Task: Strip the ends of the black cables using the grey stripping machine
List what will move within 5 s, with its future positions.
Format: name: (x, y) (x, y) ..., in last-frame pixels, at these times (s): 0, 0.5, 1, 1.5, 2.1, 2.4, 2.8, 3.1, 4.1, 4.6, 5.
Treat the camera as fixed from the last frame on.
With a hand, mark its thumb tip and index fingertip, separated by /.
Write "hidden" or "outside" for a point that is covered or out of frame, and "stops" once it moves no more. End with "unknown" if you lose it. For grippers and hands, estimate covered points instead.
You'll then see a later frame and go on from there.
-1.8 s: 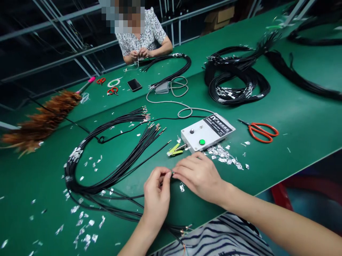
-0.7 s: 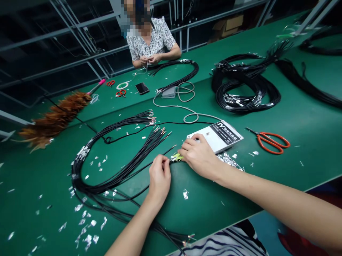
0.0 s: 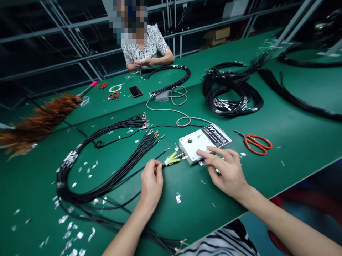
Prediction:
black cable: (133, 198) (125, 223) (167, 231) stops
black cable: (139, 171) (139, 171) (122, 191) (127, 204) (127, 206) (127, 207) (128, 207) (127, 207) (125, 209) stops
left hand: (160, 164)/(162, 169) (166, 202)/(167, 212) (159, 169)/(162, 168) (167, 185)/(173, 184) (168, 188)/(172, 190) (170, 188)/(173, 185) (169, 183)/(170, 187) (166, 184)/(167, 187) (163, 182)/(162, 187) (163, 183)/(161, 188) (158, 183)/(157, 188)
right hand: (211, 161)/(206, 167) (207, 171)/(202, 177) (188, 180)/(180, 174) (183, 185)/(173, 174) (173, 182)/(174, 182) (171, 184)/(173, 187) (172, 184)/(173, 187) (173, 185)/(171, 184) (163, 184)/(164, 185) (163, 184)/(164, 186) (163, 188)/(161, 187)

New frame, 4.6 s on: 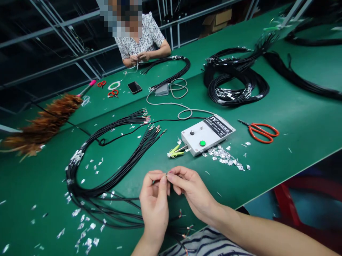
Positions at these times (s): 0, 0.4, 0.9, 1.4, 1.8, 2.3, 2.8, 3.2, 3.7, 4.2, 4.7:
black cable: (131, 198) (130, 197) (133, 196) (135, 197) (135, 199) (135, 198) (134, 199) (135, 195) (139, 192) (139, 192) (132, 204)
left hand: (167, 174)/(166, 180) (162, 175)/(161, 180) (175, 175)/(171, 171) (166, 172)/(166, 174) (167, 173)/(167, 177) (169, 171)/(167, 176) (167, 159)/(163, 166) (165, 154)/(162, 159) (166, 155)/(165, 159) (165, 156)/(165, 160) (170, 175)/(168, 181)
right hand: (167, 175)/(168, 178) (167, 179)/(165, 178) (167, 176)/(169, 180) (168, 175)/(170, 181) (170, 174)/(172, 179) (171, 175)/(173, 177) (179, 151)/(176, 148) (177, 147)/(180, 152) (178, 150)/(178, 150) (213, 151)/(205, 153) (205, 161)/(198, 162)

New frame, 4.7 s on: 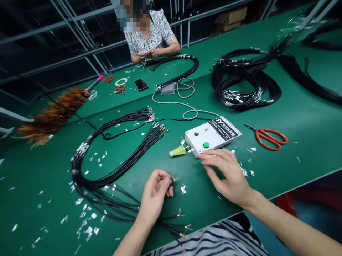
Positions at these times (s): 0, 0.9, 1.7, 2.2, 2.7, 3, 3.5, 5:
black cable: (134, 198) (176, 199) stops
black cable: hidden (148, 142) (133, 171) (135, 181) (135, 180) (135, 180) (136, 180) (140, 176)
left hand: (171, 174)/(169, 179) (144, 150)/(146, 151) (166, 163)/(170, 162) (172, 176)/(179, 177) (173, 176)/(176, 176) (172, 175)/(174, 173) (175, 171)/(177, 172) (168, 154)/(168, 159)
right hand: (208, 163)/(201, 163) (188, 180)/(182, 181) (184, 232)/(180, 242) (186, 177)/(176, 167) (183, 172)/(179, 169) (174, 172)/(175, 175) (172, 172)/(173, 175) (178, 149)/(181, 151)

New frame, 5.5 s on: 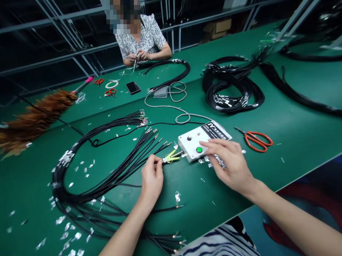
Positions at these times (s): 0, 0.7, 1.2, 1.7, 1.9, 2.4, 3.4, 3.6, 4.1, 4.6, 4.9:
black cable: (133, 186) (130, 201) hidden hidden hidden hidden hidden hidden hidden hidden hidden
black cable: (139, 167) (139, 167) (116, 189) (121, 205) (121, 206) (122, 211) (127, 193) (128, 194) (124, 193) (130, 180) (130, 181)
left hand: (162, 160)/(162, 165) (168, 196)/(170, 201) (151, 163)/(153, 163) (167, 182)/(170, 181) (169, 183)/(170, 184) (168, 183)/(169, 185) (165, 175)/(165, 182) (165, 178)/(166, 186) (160, 164)/(158, 170) (163, 160)/(160, 165) (164, 159)/(161, 164)
right hand: (209, 152)/(204, 153) (199, 174)/(191, 177) (188, 176)/(180, 176) (164, 246)/(155, 237) (163, 237)/(157, 236) (170, 178)/(169, 179) (172, 178)/(173, 175) (167, 180)/(171, 181) (172, 157)/(172, 154) (172, 155)/(175, 157) (172, 155)/(173, 156)

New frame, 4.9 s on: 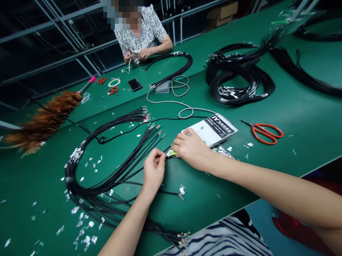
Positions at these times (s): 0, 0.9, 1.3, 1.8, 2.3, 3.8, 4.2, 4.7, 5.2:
black cable: (135, 174) (127, 182) (175, 200) stops
black cable: (148, 163) (148, 163) (129, 178) (131, 180) (131, 189) (136, 191) (131, 192) (135, 191) (136, 189)
left hand: (167, 154)/(164, 159) (164, 168)/(163, 174) (159, 159)/(160, 161) (171, 166)/(175, 166) (172, 172)/(173, 176) (170, 173)/(173, 177) (163, 165)/(167, 170) (163, 155)/(166, 161) (164, 155)/(166, 160)
right hand: (175, 149)/(177, 151) (214, 152)/(208, 157) (197, 173)/(189, 179) (191, 164)/(184, 162) (184, 172)/(174, 165) (176, 172)/(176, 172) (176, 158)/(176, 156) (176, 148)/(179, 150) (211, 147)/(205, 150)

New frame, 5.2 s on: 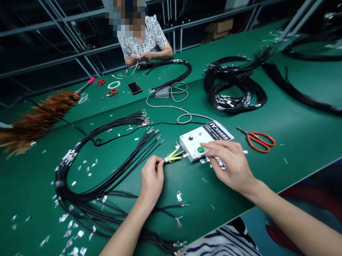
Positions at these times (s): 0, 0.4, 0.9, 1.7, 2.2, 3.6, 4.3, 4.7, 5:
black cable: (133, 196) (128, 202) (129, 206) (131, 208) (176, 204) stops
black cable: hidden hidden hidden (138, 163) (123, 185) (127, 197) stops
left hand: (162, 160)/(164, 165) (159, 164)/(160, 169) (170, 184)/(169, 191) (173, 189)/(174, 198) (159, 165)/(160, 166) (166, 183)/(168, 183) (167, 183)/(168, 185) stops
right hand: (209, 153)/(203, 156) (212, 156)/(207, 161) (176, 186)/(175, 183) (187, 205)/(190, 206) (186, 171)/(179, 164) (169, 179)/(170, 178) (168, 181)/(169, 182) (168, 185)/(168, 182) (170, 180)/(168, 181)

